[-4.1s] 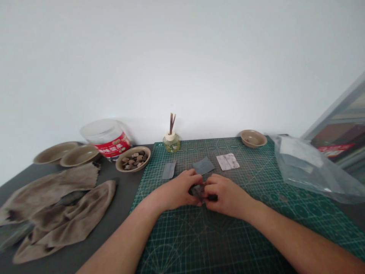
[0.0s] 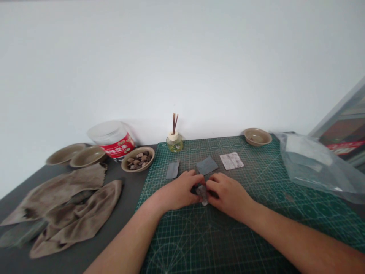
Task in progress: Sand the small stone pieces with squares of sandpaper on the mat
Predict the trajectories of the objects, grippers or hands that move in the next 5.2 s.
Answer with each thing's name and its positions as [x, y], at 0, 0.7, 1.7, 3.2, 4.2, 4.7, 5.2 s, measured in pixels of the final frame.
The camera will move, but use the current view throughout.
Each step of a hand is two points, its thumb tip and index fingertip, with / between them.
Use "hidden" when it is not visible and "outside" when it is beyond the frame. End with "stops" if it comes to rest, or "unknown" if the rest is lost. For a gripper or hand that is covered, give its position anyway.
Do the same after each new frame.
small brown stone piece: [203, 188] [202, 188] [204, 187] [203, 187] [206, 186] [206, 185] [210, 182]
left hand: [202, 199]/[204, 191] [203, 199]/[205, 191] [201, 200]/[205, 191] [202, 199]/[204, 191] [201, 200]/[205, 190] [202, 199]/[205, 191] [206, 189]/[212, 183]
right hand: [209, 196]/[208, 194] [211, 197]/[209, 194] [210, 196]/[210, 193] [209, 198]/[208, 194] [214, 200]/[213, 197] [214, 196]/[213, 194] [211, 187]/[214, 178]

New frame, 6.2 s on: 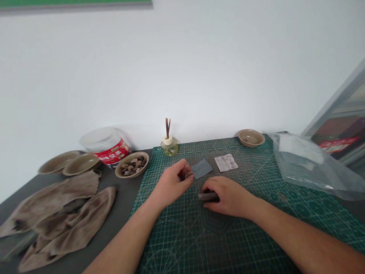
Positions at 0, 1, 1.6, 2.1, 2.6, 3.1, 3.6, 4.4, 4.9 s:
worn brownish-grey sandpaper square: [208, 197] [246, 150] [248, 155] [250, 161] stops
mottled white sandpaper square: [226, 163] [226, 163] [221, 162] [216, 163] [212, 172] [210, 167] [206, 167] [207, 166] [206, 164]
small brown stone piece: [190, 175] [190, 176] [194, 183] [200, 176] [200, 176] [200, 176] [201, 175] [202, 174] [204, 177]
left hand: [192, 177]/[190, 177] [193, 178]/[193, 179] [196, 189]/[197, 188] [200, 179]/[204, 177] [203, 179]/[198, 182] [201, 178]/[199, 177] [202, 178]/[202, 179] [202, 177]/[201, 178] [205, 182]/[204, 182]
right hand: [207, 204]/[206, 197] [246, 154]/[248, 152] [220, 164]/[228, 150] [217, 161]/[220, 161] [212, 174]/[215, 171] [207, 174]/[207, 169] [205, 173]/[205, 171] [206, 173]/[207, 171] [206, 170]/[207, 169]

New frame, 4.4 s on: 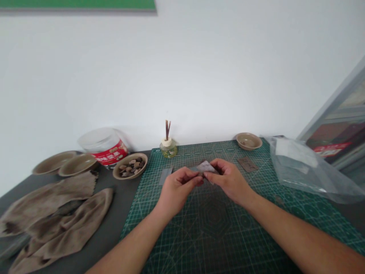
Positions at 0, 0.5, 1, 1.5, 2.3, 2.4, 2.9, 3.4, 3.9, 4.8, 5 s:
mottled white sandpaper square: [206, 168] [205, 167] [207, 169] [208, 162] [207, 168] [206, 169] [204, 171] [205, 170] [204, 170] [214, 163] [210, 169]
left hand: [201, 180]/[200, 180] [203, 184]/[203, 184] [204, 183]/[202, 183] [207, 185]/[205, 184] [201, 177]/[201, 180] [201, 179]/[201, 181] [201, 185]/[199, 187] [200, 183]/[199, 187] [200, 184]/[200, 188] [198, 177]/[197, 172] [199, 177]/[197, 172]
right hand: [205, 175]/[206, 174] [205, 173]/[206, 171] [205, 175]/[206, 173] [208, 167]/[208, 165] [207, 175]/[208, 171] [206, 175]/[207, 172] [204, 177]/[203, 175] [204, 179]/[204, 175] [204, 178]/[205, 174] [212, 167]/[213, 167] [207, 176]/[212, 177]

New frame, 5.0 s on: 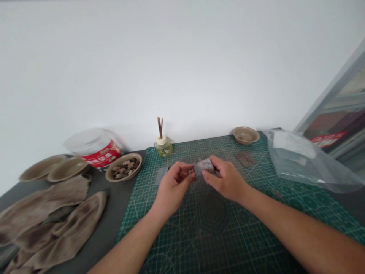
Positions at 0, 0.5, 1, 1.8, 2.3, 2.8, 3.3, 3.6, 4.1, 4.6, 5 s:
mottled white sandpaper square: [206, 167] [206, 171] [204, 174] [201, 181] [210, 167] [201, 179] [203, 174] [210, 166] [201, 183] [201, 183] [201, 178]
left hand: [195, 175]/[193, 170] [195, 176]/[193, 171] [196, 177]/[193, 175] [195, 175]/[191, 176] [193, 175]/[187, 174] [193, 175]/[189, 179] [190, 175]/[183, 178] [190, 173]/[187, 165] [194, 176]/[192, 179] [195, 177]/[190, 180] [195, 177]/[189, 181]
right hand: [204, 174]/[209, 175] [204, 178]/[199, 175] [203, 180]/[193, 171] [205, 181]/[192, 171] [209, 170]/[200, 159] [203, 181]/[190, 167] [203, 178]/[193, 166] [208, 170]/[200, 158] [202, 184]/[188, 171] [202, 183]/[189, 168] [202, 183]/[190, 168]

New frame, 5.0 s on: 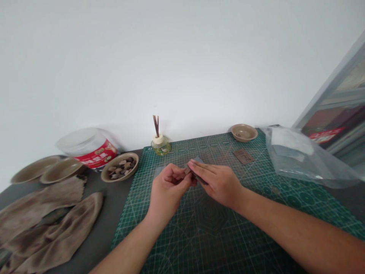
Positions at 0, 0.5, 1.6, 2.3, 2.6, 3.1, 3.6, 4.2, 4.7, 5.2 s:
mottled white sandpaper square: [198, 177] [203, 171] [205, 169] [206, 168] [206, 169] [198, 194] [198, 198] stops
small brown stone piece: [188, 171] [185, 171] [187, 171] [186, 172] [188, 172] [188, 173] [192, 177] [193, 179] [196, 181] [193, 172]
left hand: [192, 176]/[186, 180] [189, 176]/[183, 177] [191, 176]/[183, 177] [189, 176]/[182, 177] [190, 177]/[189, 169] [191, 177]/[192, 170] [197, 184]/[198, 172] [198, 185]/[196, 179] [196, 188]/[196, 180] [189, 177]/[193, 174]
right hand: [200, 182]/[187, 167] [203, 175]/[192, 159] [204, 169]/[196, 156] [205, 171]/[195, 159] [206, 167]/[203, 160] [198, 190]/[195, 179] [199, 179]/[195, 173] [198, 181]/[194, 175] [199, 176]/[194, 187] [200, 172]/[198, 168]

